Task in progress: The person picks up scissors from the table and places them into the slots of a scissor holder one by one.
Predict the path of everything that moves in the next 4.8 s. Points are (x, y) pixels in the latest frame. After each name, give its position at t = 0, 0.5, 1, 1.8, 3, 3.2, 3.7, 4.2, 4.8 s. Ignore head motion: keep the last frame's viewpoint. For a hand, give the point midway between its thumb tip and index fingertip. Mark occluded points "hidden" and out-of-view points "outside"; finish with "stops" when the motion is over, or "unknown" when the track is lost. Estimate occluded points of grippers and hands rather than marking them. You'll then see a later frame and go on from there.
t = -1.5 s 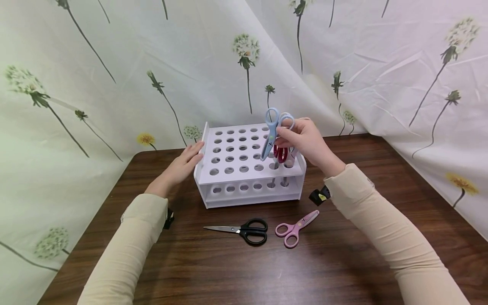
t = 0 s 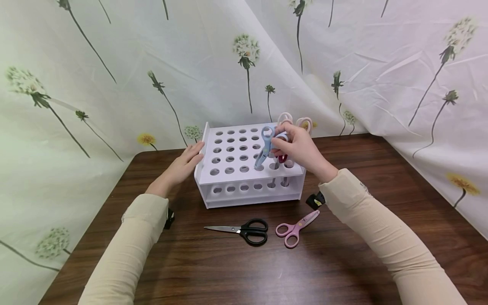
light blue scissors: (266, 147) (264, 150) (262, 154) (259, 161) (258, 166) stops
right hand: (262, 139) (258, 141) (256, 144) (249, 149) (253, 157) (255, 156) (264, 161) (273, 169) (278, 174)

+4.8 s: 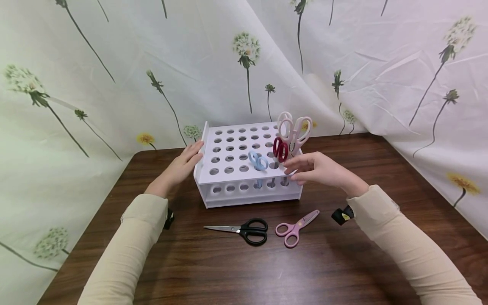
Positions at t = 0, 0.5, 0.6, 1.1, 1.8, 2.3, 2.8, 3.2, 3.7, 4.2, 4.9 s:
right hand: (278, 173) (282, 182) (282, 184) (284, 192) (283, 202) (283, 208) (283, 214) (284, 221) (288, 225) (290, 227) (293, 226)

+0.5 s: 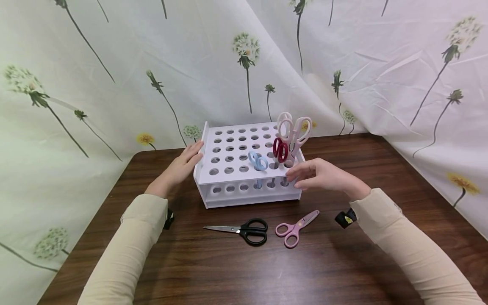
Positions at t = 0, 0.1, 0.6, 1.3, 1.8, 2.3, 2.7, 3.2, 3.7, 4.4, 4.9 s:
right hand: (281, 182) (282, 184) (284, 192) (282, 203) (283, 209) (283, 214) (284, 221) (288, 225) (290, 227) (293, 226) (286, 224)

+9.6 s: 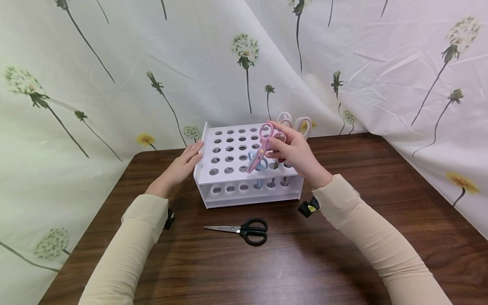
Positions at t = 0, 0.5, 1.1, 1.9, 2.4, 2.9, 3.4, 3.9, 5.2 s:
pink scissors: (263, 147) (259, 148) (256, 150) (251, 152) (249, 155) (247, 156) (246, 158) (246, 161) (244, 165)
right hand: (258, 131) (253, 135) (250, 137) (245, 142) (242, 144) (240, 144) (239, 145) (239, 148) (237, 153)

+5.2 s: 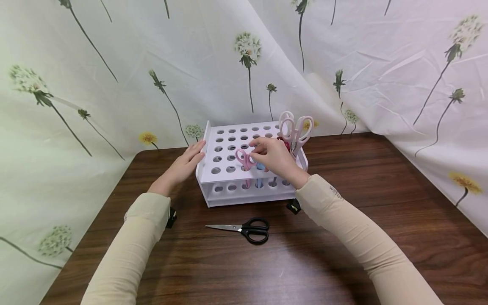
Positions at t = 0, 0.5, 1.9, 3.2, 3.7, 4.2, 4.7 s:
right hand: (239, 151) (242, 150) (244, 165) (242, 189) (242, 195) (242, 201) (242, 206)

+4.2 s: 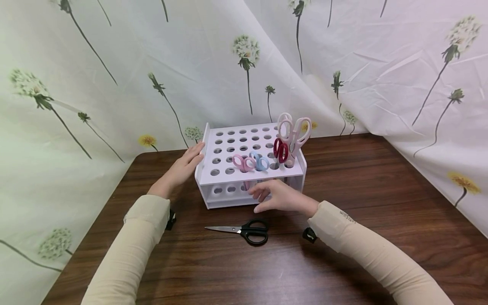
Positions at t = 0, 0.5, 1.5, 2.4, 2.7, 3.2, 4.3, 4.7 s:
black scissors: (243, 230) (243, 230) (243, 230) (244, 230) (244, 231) (246, 231) (243, 209) (243, 195)
right hand: (241, 203) (241, 207) (240, 218) (243, 228) (245, 229) (246, 230) (241, 209) (241, 194)

